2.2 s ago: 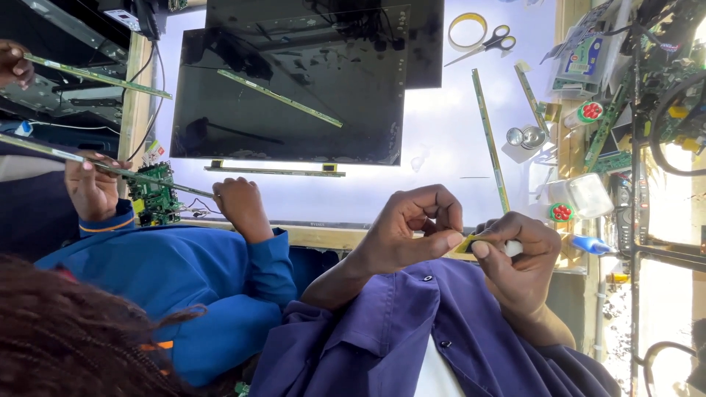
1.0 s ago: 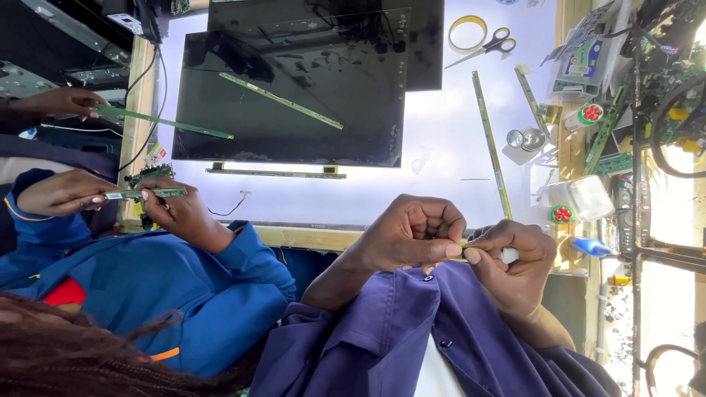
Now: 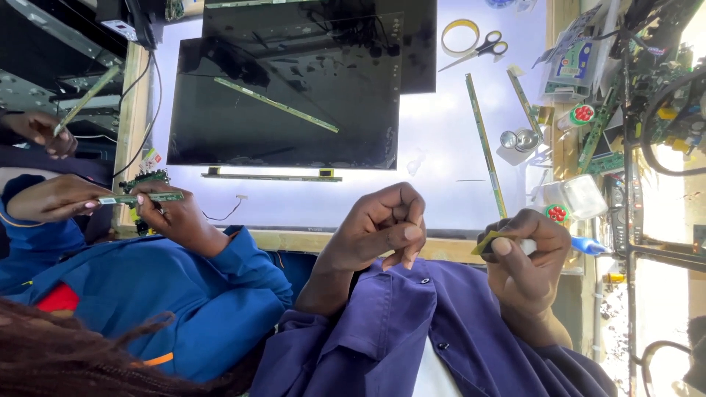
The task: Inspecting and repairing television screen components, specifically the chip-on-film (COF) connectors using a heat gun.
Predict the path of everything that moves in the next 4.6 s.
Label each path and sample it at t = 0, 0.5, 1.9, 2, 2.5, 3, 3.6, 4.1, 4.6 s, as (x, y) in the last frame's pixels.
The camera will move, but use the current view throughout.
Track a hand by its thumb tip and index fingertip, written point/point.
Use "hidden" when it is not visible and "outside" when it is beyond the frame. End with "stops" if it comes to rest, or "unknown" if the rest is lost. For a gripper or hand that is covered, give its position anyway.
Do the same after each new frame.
small yellow-green chip-on-film connector: (487, 243) (481, 248) (466, 250) (475, 250) (491, 252) (484, 260) (476, 255) (490, 251) (497, 262)
white cotton wad: (526, 247) (519, 250) (508, 255) (518, 253) (529, 249) (523, 257) (520, 259) (536, 260) hidden
left hand: (421, 231)/(423, 230) (461, 238)/(466, 232) (465, 246)/(459, 243) (446, 240)/(440, 238) (423, 219)/(430, 234) (478, 246)/(486, 242) (476, 250)/(480, 243) (441, 226)/(444, 228) (465, 266)/(465, 277)
right hand: (498, 241)/(501, 246) (489, 245)/(493, 250) (471, 250)/(478, 255) (490, 246)/(496, 249) (503, 250)/(506, 251) (491, 256)/(497, 260) (482, 251)/(491, 259) (495, 249)/(504, 257) (491, 268)/(494, 266)

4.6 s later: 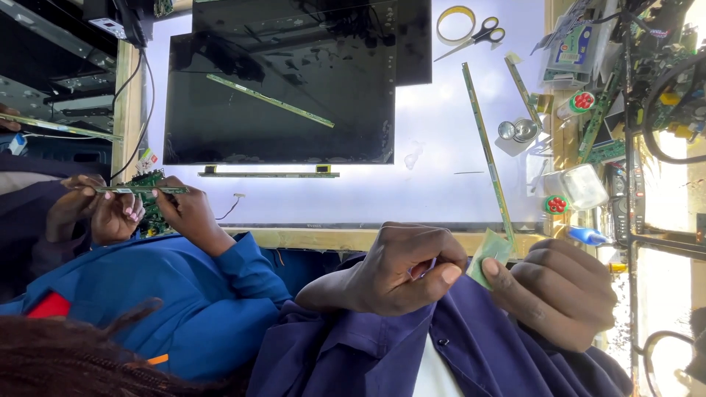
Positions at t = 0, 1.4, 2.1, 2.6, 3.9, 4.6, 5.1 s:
small yellow-green chip-on-film connector: (490, 258) (489, 256) (485, 244) (478, 244) (487, 243) (474, 243) (466, 247)
white cotton wad: hidden (525, 258) (518, 260) (515, 262) (521, 260) (503, 259) (496, 260)
left hand: (455, 264)/(456, 275) (449, 252)/(452, 264) (452, 240)/(458, 239) (444, 235)/(451, 239) (456, 246)/(460, 242) (443, 236)/(449, 245) (445, 234)/(446, 247)
right hand: (484, 264)/(487, 263) (482, 273)/(489, 239) (469, 239)/(483, 250) (469, 237)/(478, 249) (469, 240)/(486, 251) (455, 236)/(468, 248) (452, 235)/(461, 249)

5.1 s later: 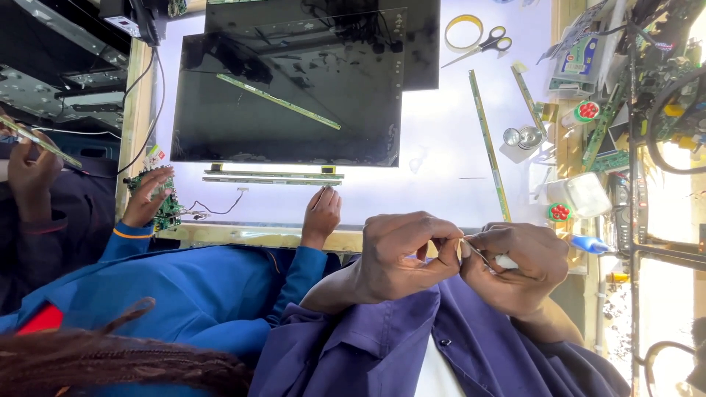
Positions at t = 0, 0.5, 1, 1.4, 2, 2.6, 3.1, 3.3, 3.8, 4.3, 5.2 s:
small yellow-green chip-on-film connector: (475, 248) (501, 240) (497, 242) (490, 243) (487, 247) (500, 242) (494, 242) (491, 242) (491, 241) (486, 237) (484, 239)
white cotton wad: (505, 261) (521, 252) (518, 254) (515, 255) stops
left hand: (455, 234)/(456, 247) (430, 229)/(433, 241) (466, 244)/(469, 244) (462, 240)/(464, 243) (447, 231)/(451, 239) (456, 246)/(459, 254) (464, 246)/(470, 245) (463, 245)/(467, 246) (465, 245)/(469, 246) (464, 246)/(467, 248) (463, 244)/(469, 241)
right hand: (462, 236)/(470, 249) (476, 242)/(507, 264) (470, 243)/(495, 261) (468, 240)/(496, 262) (467, 241)/(491, 259) (477, 245)/(493, 261) (469, 246)/(492, 263) stops

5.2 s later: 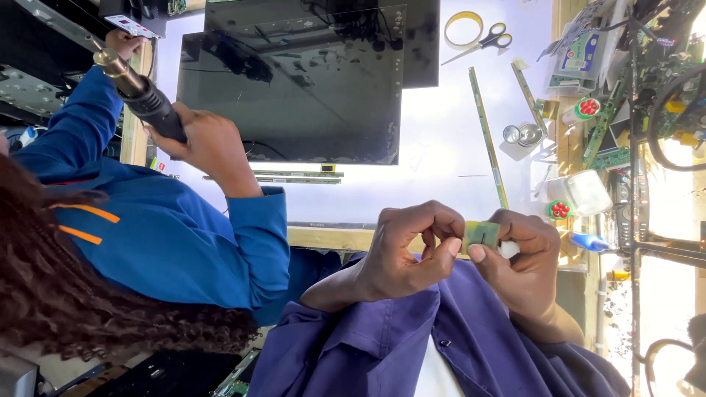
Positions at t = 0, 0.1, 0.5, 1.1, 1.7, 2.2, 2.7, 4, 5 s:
small yellow-green chip-on-film connector: (481, 235) (479, 236) (474, 237) (470, 238) (481, 235) (475, 237) (468, 237) (474, 238) (503, 243)
white cotton wad: (509, 249) (507, 249) (505, 249) (503, 250) (511, 249) (505, 250) (501, 250) (504, 253) (532, 259)
left hand: (459, 241)/(465, 237) (459, 240)/(466, 238) (455, 236)/(461, 238) (456, 237)/(460, 239) (448, 236)/(450, 243) (457, 237)/(459, 235) (454, 234)/(457, 240) (458, 239)/(459, 240) (429, 219)/(432, 227)
right hand: (466, 242)/(489, 259) (464, 242)/(488, 260) (455, 243)/(483, 259) (456, 242)/(482, 259) (465, 240)/(491, 258) (460, 242)/(486, 259) (455, 240)/(483, 258) (460, 242)/(484, 260) (482, 244)/(494, 254)

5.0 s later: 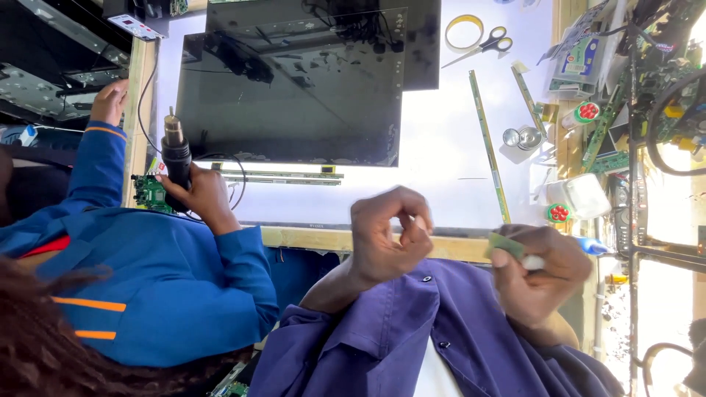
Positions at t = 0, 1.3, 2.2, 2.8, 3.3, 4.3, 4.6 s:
small yellow-green chip-on-film connector: (504, 247) (474, 241) (478, 241) (469, 239) (466, 237) (511, 224) (487, 215)
white cotton wad: (533, 262) (505, 255) (507, 250) (499, 249) (502, 248) (535, 245) (508, 238)
left hand: (430, 222)/(434, 230) (456, 239)/(457, 245) (453, 241)/(455, 244) (452, 236)/(450, 244) (444, 234)/(450, 240) (415, 235)/(415, 242) (401, 250)/(402, 262)
right hand: (484, 247)/(495, 257) (463, 240)/(482, 258) (468, 240)/(481, 255) (462, 240)/(475, 256) (465, 238)/(477, 251) (512, 229)/(523, 244) (488, 216)/(492, 225)

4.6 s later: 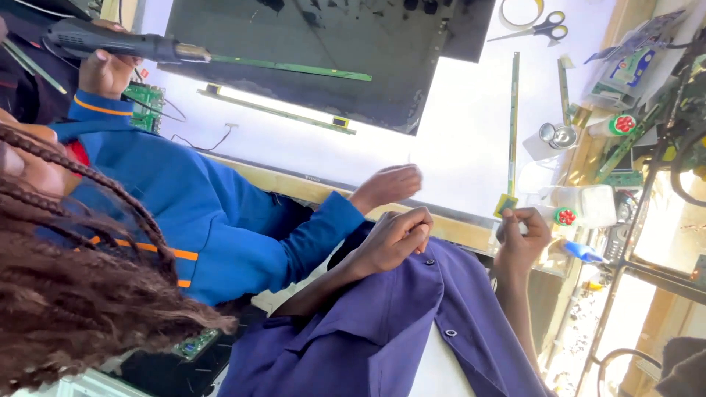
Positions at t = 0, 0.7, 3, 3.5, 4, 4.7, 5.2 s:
small yellow-green chip-on-film connector: (505, 206) (464, 199) hidden hidden (481, 202) (498, 230) (497, 231)
white cotton wad: (529, 235) (478, 217) hidden hidden hidden (529, 245) (526, 246)
left hand: (427, 226)/(425, 239) (406, 262)/(404, 261) (449, 204)/(447, 204) (451, 211)/(452, 228) (460, 221)/(457, 229) (483, 244)/(489, 247) (484, 237)/(483, 239)
right hand: (507, 208)/(507, 217) (466, 201)/(468, 205) unknown

